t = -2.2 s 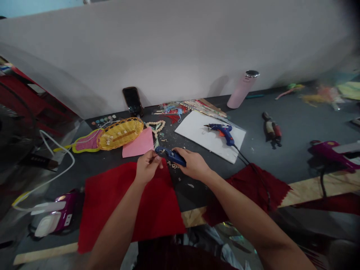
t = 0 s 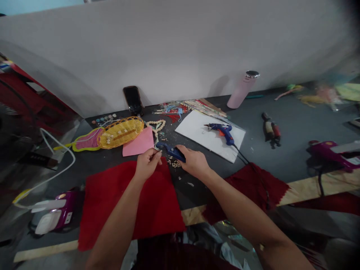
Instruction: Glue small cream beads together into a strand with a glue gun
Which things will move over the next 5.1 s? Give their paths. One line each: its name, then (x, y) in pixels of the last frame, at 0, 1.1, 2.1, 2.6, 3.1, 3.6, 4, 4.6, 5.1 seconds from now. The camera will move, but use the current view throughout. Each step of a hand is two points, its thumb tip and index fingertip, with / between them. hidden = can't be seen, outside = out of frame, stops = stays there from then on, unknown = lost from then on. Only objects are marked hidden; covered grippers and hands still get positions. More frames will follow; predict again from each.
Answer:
blue cutting pliers: (172, 151) (182, 144) (185, 143) (181, 143) (187, 142) stops
thin wooden stick: (152, 157) (149, 160) (150, 162) (150, 162) (151, 161) (158, 170) (162, 175) (161, 177) (152, 161)
left hand: (160, 154)/(160, 159) (158, 155)/(162, 145) (161, 155)/(164, 151) (161, 157)/(165, 151) (162, 156)/(165, 152) (167, 154)/(172, 150) (170, 159)/(172, 159) stops
right hand: (179, 159)/(177, 147) (183, 152)/(186, 140) (187, 151)/(190, 139) (188, 147)/(185, 144) (188, 162)/(186, 163) (176, 150)/(177, 153) (174, 157)/(175, 158) (172, 158)/(173, 160) (175, 157)/(170, 152)

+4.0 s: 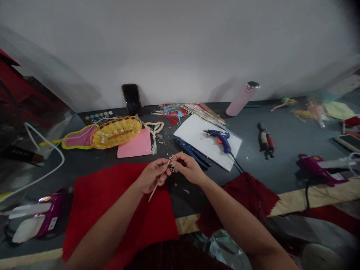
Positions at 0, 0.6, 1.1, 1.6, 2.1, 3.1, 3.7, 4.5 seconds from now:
thin wooden stick: (159, 181) (158, 183) (150, 166) (153, 172) (156, 172) (150, 172) (151, 173) (152, 175)
left hand: (168, 165)/(170, 164) (169, 165)/(167, 167) (168, 165)/(170, 166) (167, 166)/(168, 166) (167, 167)/(169, 168) (166, 168)/(166, 173) (166, 168)/(168, 170) (166, 167)/(169, 169)
right hand: (173, 163)/(173, 164) (171, 164)/(171, 165) (174, 164)/(169, 158) (172, 166)/(169, 161) (171, 167)/(168, 167) (172, 167)/(169, 170) (170, 168)/(167, 167) (170, 167)/(169, 167)

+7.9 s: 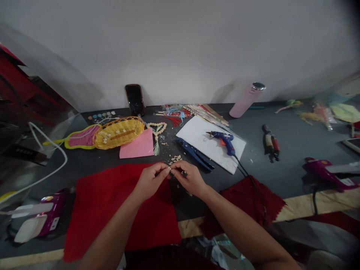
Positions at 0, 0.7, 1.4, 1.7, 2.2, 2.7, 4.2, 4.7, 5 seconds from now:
left hand: (169, 169)/(171, 174) (169, 170)/(171, 174) (170, 172)/(171, 174) (168, 171)/(168, 166) (167, 169)/(166, 167) (166, 169)/(166, 169) stops

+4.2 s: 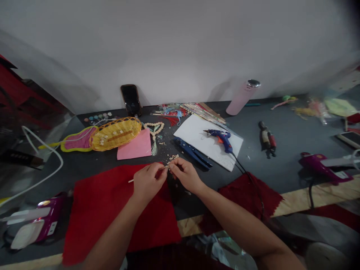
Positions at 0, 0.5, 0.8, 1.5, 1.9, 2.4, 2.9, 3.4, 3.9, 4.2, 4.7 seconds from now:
blue cutting pliers: (190, 151) (190, 151) (190, 151) (190, 151) (190, 151) (189, 148) (191, 149) (187, 153) (185, 149) (190, 149) (183, 147)
thin wooden stick: (148, 174) (149, 174) (149, 174) (146, 173) (144, 169) (141, 166) (144, 167) (143, 167) (144, 168) (145, 168) (141, 165)
left hand: (164, 169)/(162, 169) (164, 169)/(163, 170) (164, 169)/(164, 170) (161, 166)/(161, 168) (158, 164)/(158, 163) (154, 163)/(154, 162) (156, 163)/(156, 161) (155, 163)/(155, 162) (157, 164)/(157, 163) (157, 164)/(157, 163) (150, 161)/(151, 162)
right hand: (170, 165)/(171, 169) (170, 164)/(171, 169) (170, 165)/(170, 169) (176, 162)/(171, 161) (189, 151)/(190, 150) (190, 158)/(196, 155) (191, 157)/(193, 151) (186, 154)/(186, 152) (185, 155)/(187, 151) (186, 154)/(187, 148) (185, 155)/(187, 152)

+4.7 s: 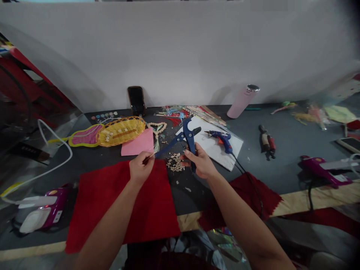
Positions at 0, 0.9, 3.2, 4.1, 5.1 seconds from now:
blue cutting pliers: (186, 138) (192, 139) hidden (189, 145) (168, 124)
thin wooden stick: (145, 160) (152, 161) (158, 156) (145, 167) (143, 169)
left hand: (153, 157)/(154, 157) (160, 159)/(161, 153) (162, 161)/(161, 148) (156, 161)/(160, 155) (156, 159)/(163, 155)

